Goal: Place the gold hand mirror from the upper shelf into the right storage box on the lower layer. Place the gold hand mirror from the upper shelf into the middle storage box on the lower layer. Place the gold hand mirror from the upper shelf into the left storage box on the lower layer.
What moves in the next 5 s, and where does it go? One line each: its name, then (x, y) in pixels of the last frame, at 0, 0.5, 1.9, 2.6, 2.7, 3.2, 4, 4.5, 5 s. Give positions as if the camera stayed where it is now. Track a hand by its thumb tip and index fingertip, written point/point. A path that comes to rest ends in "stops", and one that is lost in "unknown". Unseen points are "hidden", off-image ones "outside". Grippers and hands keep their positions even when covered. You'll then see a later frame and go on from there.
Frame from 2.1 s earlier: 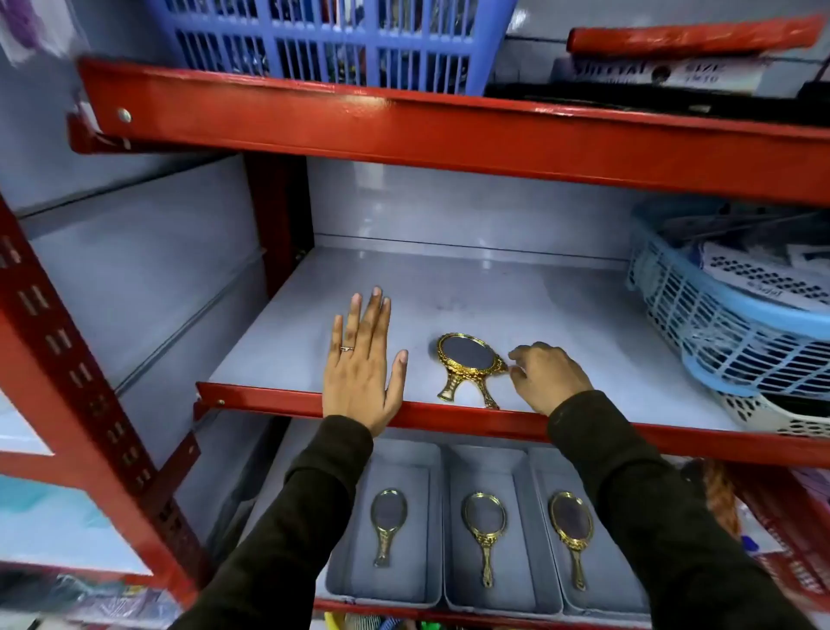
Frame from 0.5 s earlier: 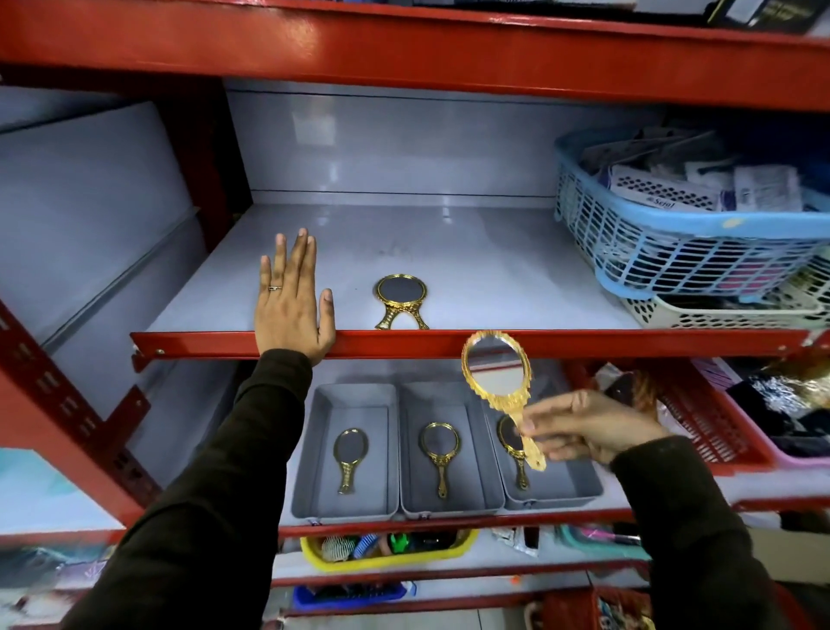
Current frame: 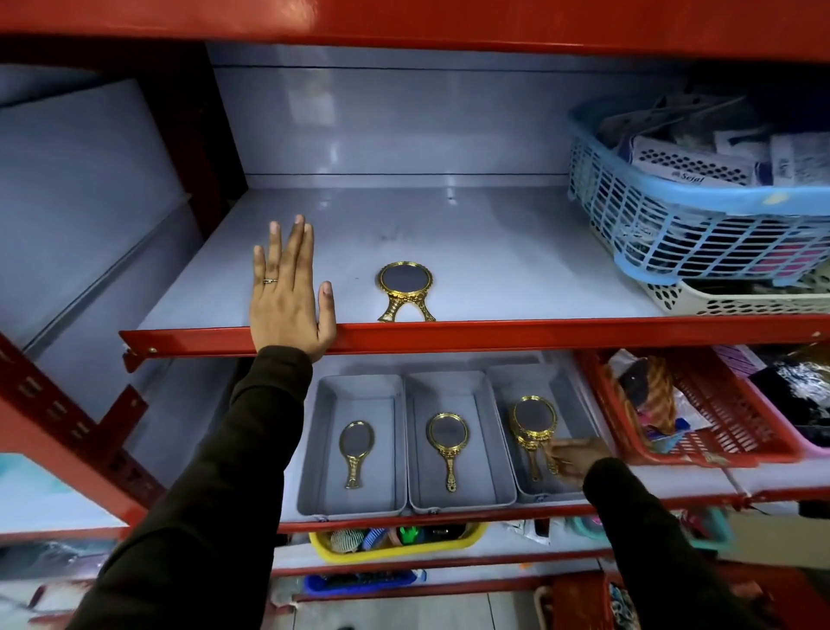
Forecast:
round gold hand mirror: (407, 284) (407, 284) (424, 338) (453, 442) stops
small gold hand mirror: (393, 305) (393, 305) (393, 305) (393, 305) (393, 305) (393, 305) (397, 293) (375, 434) (360, 446)
right hand: (548, 461)/(545, 458) (551, 446)/(547, 443) (447, 386)/(436, 381) (465, 466)/(461, 470) (467, 469)/(464, 470) (393, 303)/(411, 314) (402, 298)/(402, 292) (397, 466)/(388, 458) (366, 462)/(374, 456)

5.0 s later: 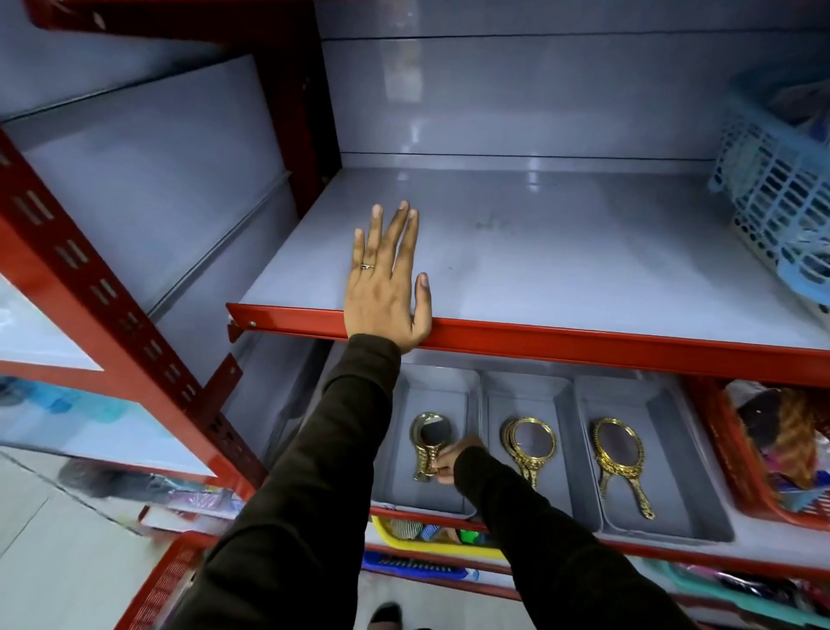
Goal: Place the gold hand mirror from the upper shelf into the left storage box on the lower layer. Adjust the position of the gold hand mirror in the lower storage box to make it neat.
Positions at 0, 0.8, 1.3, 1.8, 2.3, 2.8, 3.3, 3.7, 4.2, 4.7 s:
ornate oval gold hand mirror: (606, 472) (606, 472) (606, 472) (614, 470) (624, 468) (627, 461) (629, 457) hidden hidden hidden
left hand: (420, 278)/(404, 212) (476, 350)/(463, 290) (590, 464)/(590, 447) (633, 424)/(626, 440) (617, 431)/(624, 452) (611, 434)/(616, 459) (608, 430)/(611, 451) (563, 418)/(585, 428) (488, 417)/(492, 432) (492, 413)/(500, 431)
right hand: (438, 459)/(445, 453) (543, 454)/(533, 458) (667, 486)/(645, 492) (678, 451)/(658, 470) (656, 453)/(631, 481) (651, 453)/(629, 471) (658, 446)/(635, 464) (663, 427)/(632, 438) (555, 423)/(551, 440) (547, 414)/(531, 433)

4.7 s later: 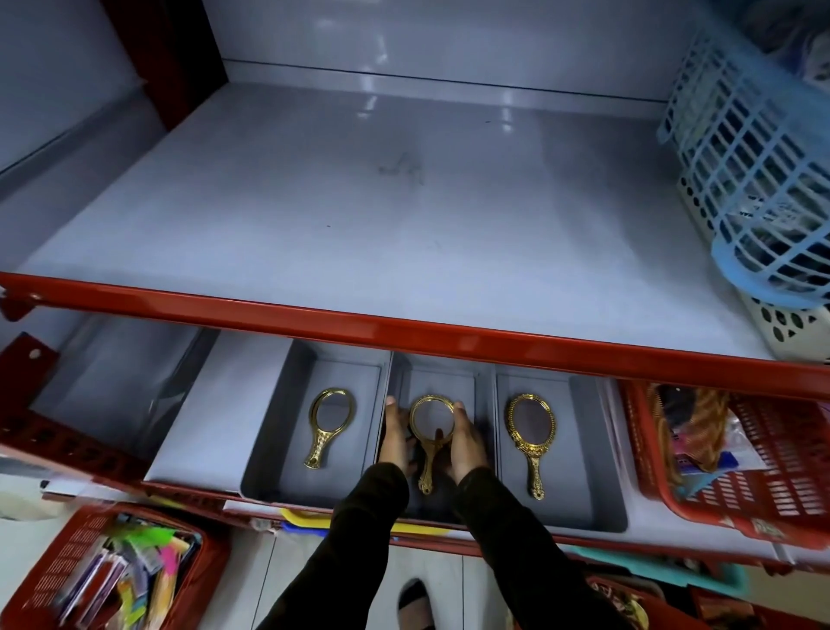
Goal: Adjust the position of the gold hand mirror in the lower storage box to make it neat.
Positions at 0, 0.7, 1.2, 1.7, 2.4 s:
left hand: (390, 396)/(406, 412) (413, 402)/(433, 412) (336, 409)/(372, 413) (257, 381)/(287, 401) (270, 384)/(299, 404)
right hand: (451, 399)/(440, 414) (456, 403)/(443, 416) (452, 420)/(433, 428) (353, 391)/(356, 407) (346, 395)/(342, 411)

